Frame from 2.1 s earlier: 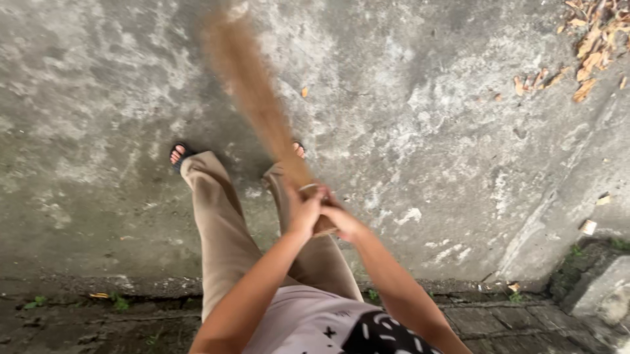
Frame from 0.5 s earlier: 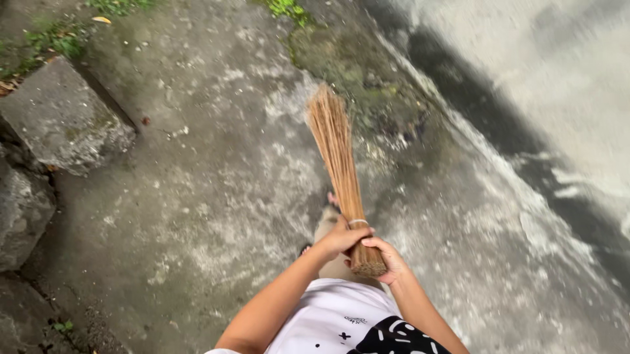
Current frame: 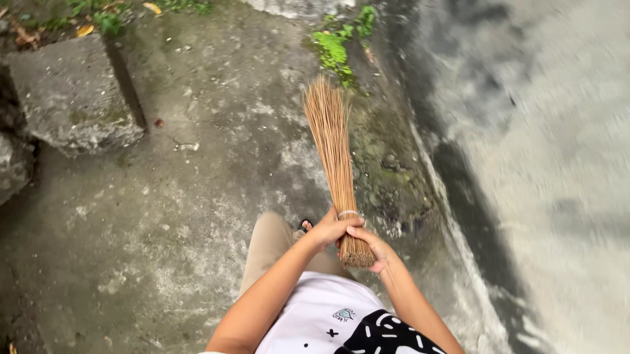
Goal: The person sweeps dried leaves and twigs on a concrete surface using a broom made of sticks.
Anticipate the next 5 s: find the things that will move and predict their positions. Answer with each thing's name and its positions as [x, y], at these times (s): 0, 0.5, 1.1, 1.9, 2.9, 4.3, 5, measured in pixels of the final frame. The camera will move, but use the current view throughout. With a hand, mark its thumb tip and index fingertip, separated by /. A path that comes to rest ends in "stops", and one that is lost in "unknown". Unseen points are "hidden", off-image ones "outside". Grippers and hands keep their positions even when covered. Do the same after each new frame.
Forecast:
stick broom: [338, 167] [294, 52] outside [373, 37] [350, 21] [389, 80] [410, 146]
left hand: [360, 221]/[347, 213] [322, 94]/[305, 101] [329, 22]/[309, 20] [347, 49]/[344, 53] [330, 38]/[323, 46] [367, 100]/[361, 98] [382, 154]/[381, 154]
right hand: [350, 231]/[341, 233] [314, 96]/[304, 106] [320, 7]/[318, 16] [341, 24]/[338, 35] [322, 3]/[323, 23] [361, 84]/[366, 88] [384, 130]/[383, 136]

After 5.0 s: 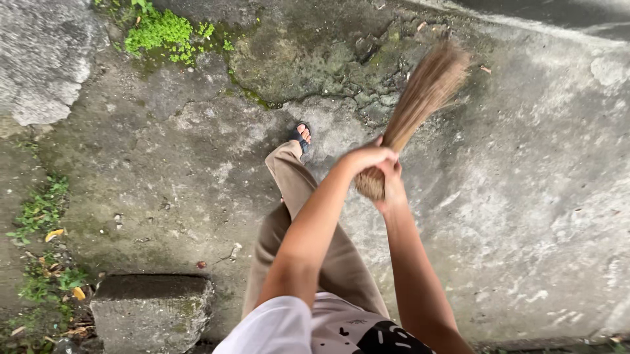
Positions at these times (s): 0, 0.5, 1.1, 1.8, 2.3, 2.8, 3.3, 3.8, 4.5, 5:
stick broom: [411, 113] [248, 193] [509, 148] [539, 111] [487, 182] [458, 182] [590, 175] [597, 184] [510, 245] [590, 217]
left hand: [393, 157]/[381, 134] [304, 221]/[273, 217] [500, 192]/[484, 177] [532, 154]/[523, 153] [503, 237]/[496, 234] [470, 211]/[469, 204] [594, 227]/[582, 225] [596, 221]/[571, 213] [523, 268]/[507, 260] [593, 245]/[587, 247]
right hand: [377, 161]/[378, 152] [302, 240]/[295, 221] [501, 202]/[498, 193] [534, 157]/[521, 153] [501, 255]/[485, 240] [488, 225]/[477, 225] [597, 245]/[583, 227] [614, 233]/[604, 224] [533, 290]/[514, 268] [608, 263]/[594, 255]

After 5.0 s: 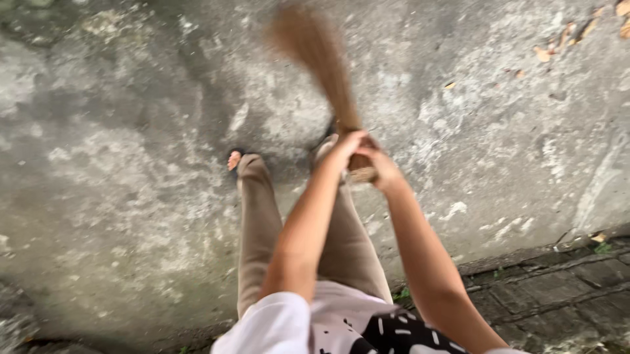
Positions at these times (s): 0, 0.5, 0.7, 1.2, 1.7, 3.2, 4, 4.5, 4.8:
stick broom: [333, 87] [297, 134] [361, 102] [412, 33] outside outside outside outside outside
left hand: [368, 129]/[370, 134] [349, 164]/[325, 164] [398, 147]/[402, 153] [435, 103]/[429, 107] [440, 46]/[434, 59] outside outside outside outside
right hand: [355, 150]/[354, 143] [364, 186]/[351, 169] [401, 161]/[392, 157] [426, 129]/[413, 123] [453, 34]/[440, 44] outside outside outside outside

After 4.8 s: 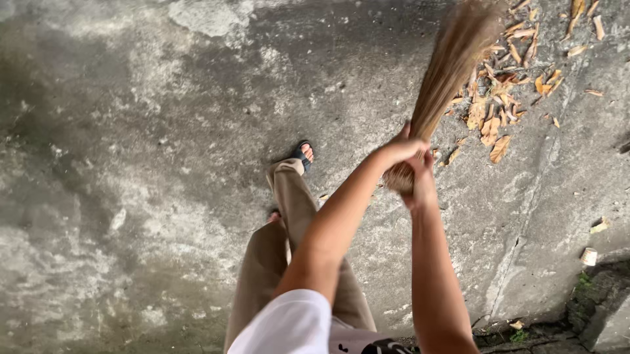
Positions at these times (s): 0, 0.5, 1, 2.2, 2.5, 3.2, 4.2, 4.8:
stick broom: [435, 93] [214, 220] [410, 181] [366, 245] [319, 264] [343, 283] [413, 283] [517, 258]
pile of dried leaves: [494, 90] [494, 90] [494, 90] [494, 90] [494, 90] [494, 90] [494, 90] [568, 215]
left hand: [431, 147]/[415, 114] [263, 245]/[238, 243] [412, 214]/[401, 200] [416, 288]/[396, 277] [352, 273]/[360, 268] [385, 313]/[381, 303] [444, 299]/[431, 296] [528, 292]/[520, 282]
right hand: [407, 155]/[417, 143] [269, 272]/[266, 246] [405, 241]/[413, 224] [422, 309]/[414, 283] [361, 298]/[358, 289] [400, 340]/[393, 318] [466, 319]/[452, 304] [535, 324]/[533, 300]

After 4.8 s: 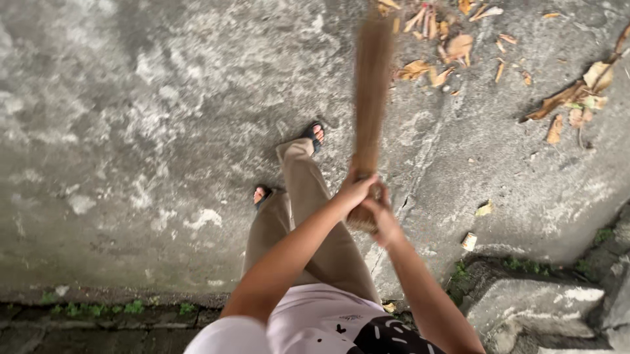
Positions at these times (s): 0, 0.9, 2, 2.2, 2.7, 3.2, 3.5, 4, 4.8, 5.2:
stick broom: [369, 118] [346, 179] [427, 208] [393, 233] [314, 301] outside outside outside outside outside
pile of dried leaves: [435, 41] [409, 122] [470, 111] outside stops
left hand: [375, 177]/[371, 170] [346, 221]/[346, 210] [442, 242]/[425, 223] [419, 253]/[392, 237] [351, 302]/[325, 288] outside outside outside [38, 329]/[49, 322] [9, 338]/[10, 314]
right hand: [364, 199]/[375, 179] [327, 248]/[339, 230] [441, 275]/[439, 255] [423, 293]/[413, 275] [358, 347]/[350, 326] outside outside outside outside/[16, 353] outside

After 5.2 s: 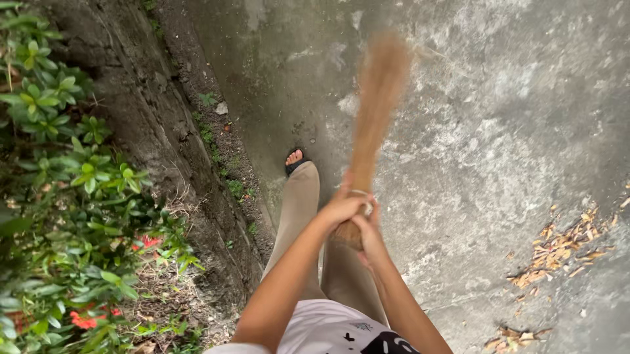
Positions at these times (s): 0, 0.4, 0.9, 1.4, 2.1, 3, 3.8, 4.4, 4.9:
stick broom: [370, 136] [293, 66] [359, 65] outside outside outside outside outside outside
left hand: [357, 182]/[345, 154] [323, 116]/[311, 110] [367, 139]/[342, 115] [382, 26]/[379, 28] outside outside outside outside outside
right hand: [353, 208]/[368, 189] [322, 122]/[319, 114] [363, 154]/[370, 133] [387, 23]/[383, 20] outside outside outside outside outside

